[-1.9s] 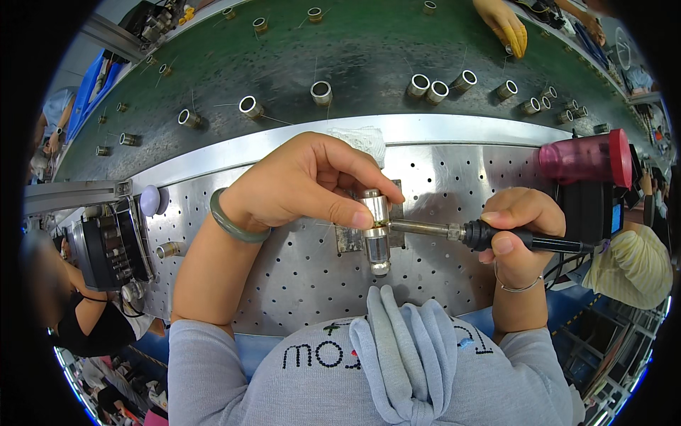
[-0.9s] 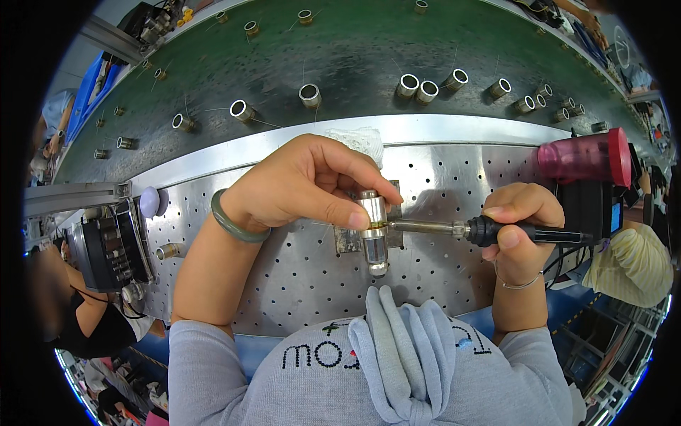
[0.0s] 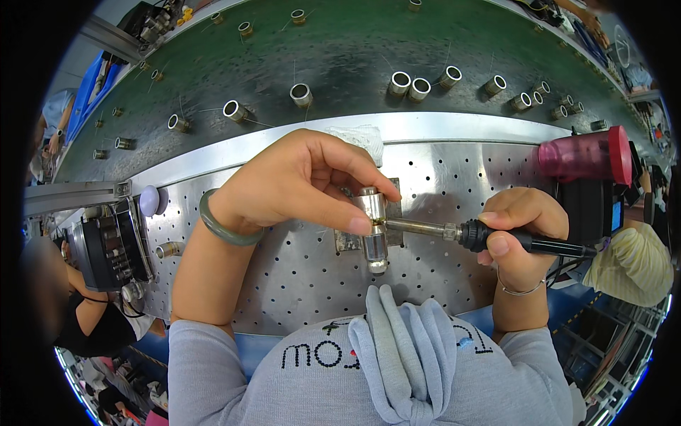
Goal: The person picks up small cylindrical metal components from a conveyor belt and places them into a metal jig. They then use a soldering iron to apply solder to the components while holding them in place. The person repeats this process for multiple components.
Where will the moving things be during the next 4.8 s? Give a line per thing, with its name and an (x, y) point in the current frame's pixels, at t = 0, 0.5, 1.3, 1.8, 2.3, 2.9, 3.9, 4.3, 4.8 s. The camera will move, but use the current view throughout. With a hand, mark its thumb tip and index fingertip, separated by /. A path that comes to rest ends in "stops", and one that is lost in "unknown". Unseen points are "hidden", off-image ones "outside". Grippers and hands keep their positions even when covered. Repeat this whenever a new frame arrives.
black-handled soldering iron: (479, 235) (479, 234) (482, 230) (496, 221) (505, 200) (516, 193) (504, 197) (506, 204) (501, 208)
metal cylinder with yellow band and wires: (372, 208) (371, 208) (372, 209) (372, 210) (331, 137) (138, 112) stops
metal cylinder with yellow band and wires: (167, 249) (167, 249) (167, 249) (167, 249) (167, 249) (167, 249) (230, 272) (262, 274) (285, 304)
right hand: (481, 243)/(490, 223) (483, 235)/(490, 221) (489, 230)/(493, 215) (514, 219)/(510, 207) (530, 193)/(521, 190) (540, 186)/(527, 184) (531, 190)/(518, 188) (531, 199)/(518, 192) (528, 200)/(515, 193)

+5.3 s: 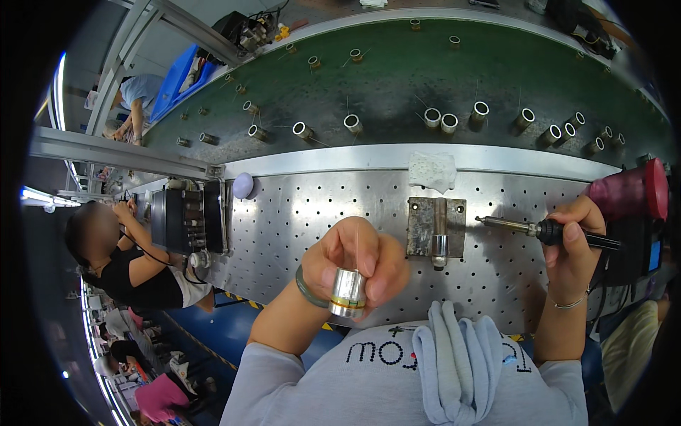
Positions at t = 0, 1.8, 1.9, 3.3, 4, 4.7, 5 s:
black-handled soldering iron: (548, 231) (541, 232) (541, 233) (527, 239) (534, 237) (524, 246) (541, 219)
metal cylinder with yellow band and wires: (348, 293) (439, 221) (439, 221) (440, 221) (437, 220) (442, 222) (425, 150)
left hand: (321, 279)/(360, 272) (433, 217)/(448, 204) (432, 220)/(448, 207) (434, 225)/(448, 211) (425, 216)/(442, 203) (436, 218)/(451, 205) (420, 152)/(424, 123)
right hand: (571, 227)/(560, 220) (562, 224)/(553, 222) (561, 225)/(552, 223) (537, 239)/(538, 225) (551, 236)/(548, 225) (537, 247)/(538, 232) (550, 211)/(546, 213)

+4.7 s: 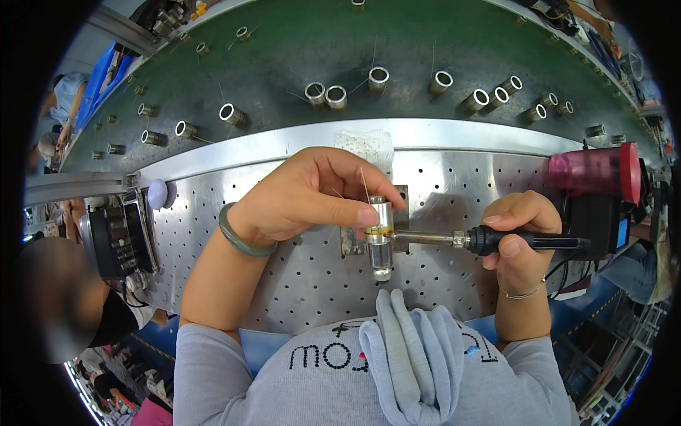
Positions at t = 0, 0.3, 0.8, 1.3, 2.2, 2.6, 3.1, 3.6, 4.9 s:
black-handled soldering iron: (484, 241) (501, 206) (469, 169) (436, 137) (492, 161) (486, 166) (514, 201) (496, 246) (486, 245)
metal cylinder with yellow band and wires: (380, 219) (347, 133) (609, 307) hidden hidden hidden hidden hidden hidden
metal cylinder with yellow band and wires: (315, 94) (315, 94) (315, 94) (315, 94) (315, 94) (277, 98) (373, 215) (380, 221) (382, 221)
left hand: (371, 216)/(389, 195) (343, 137)/(349, 97) (599, 313)/(616, 307) (598, 236)/(598, 236) (268, 123)/(257, 107) (278, 105)/(269, 97) (379, 221)/(384, 195) (367, 232)/(398, 201) (361, 252)/(367, 229)
right hand: (500, 242)/(499, 223) (513, 197)/(508, 199) (460, 168)/(458, 157) (418, 137)/(427, 139) (502, 151)/(504, 164) (503, 156)/(502, 167) (540, 197)/(527, 193) (517, 254)/(512, 229) (503, 258)/(504, 228)

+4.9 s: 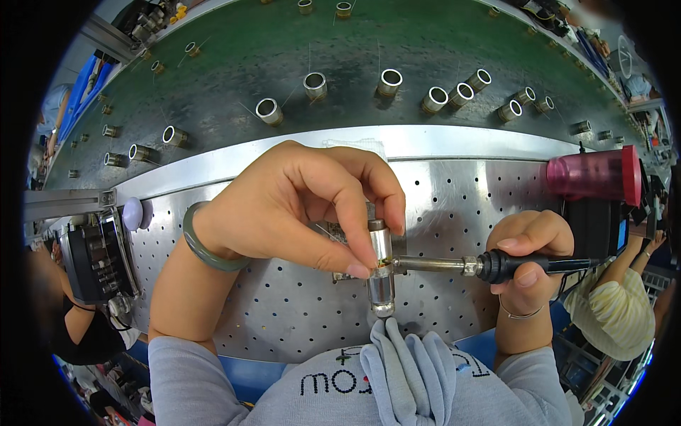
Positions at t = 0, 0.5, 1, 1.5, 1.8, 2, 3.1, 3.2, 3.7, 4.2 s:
black-handled soldering iron: (495, 266) (492, 265) (492, 266) (497, 266) (492, 266) (493, 266) (497, 266) (504, 265) (492, 267) (513, 258)
left hand: (357, 283)/(364, 259) (364, 268)/(399, 220) (368, 254)/(400, 225) (370, 252)/(397, 222) (370, 252)/(397, 222) (371, 252)/(398, 221) (368, 277)/(402, 220) (366, 276)/(401, 220) (370, 275)/(400, 220) (357, 265)/(389, 201)
right hand: (515, 280)/(513, 246) (512, 274)/(512, 244) (505, 281)/(510, 248) (514, 289)/(516, 248) (505, 285)/(511, 248) (504, 280)/(510, 248) (510, 272)/(516, 247) (519, 272)/(522, 246) (501, 282)/(510, 251) (538, 257)/(530, 238)

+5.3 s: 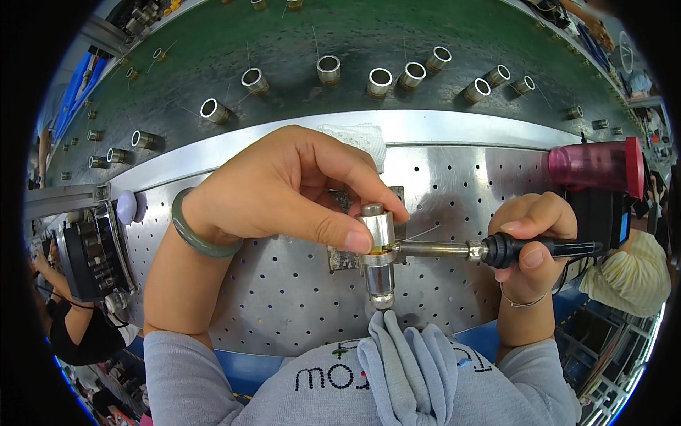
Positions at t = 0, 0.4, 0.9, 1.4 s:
right hand: (519, 257)/(517, 231) (508, 271)/(516, 240) (519, 266)/(520, 234) (516, 268)/(517, 235)

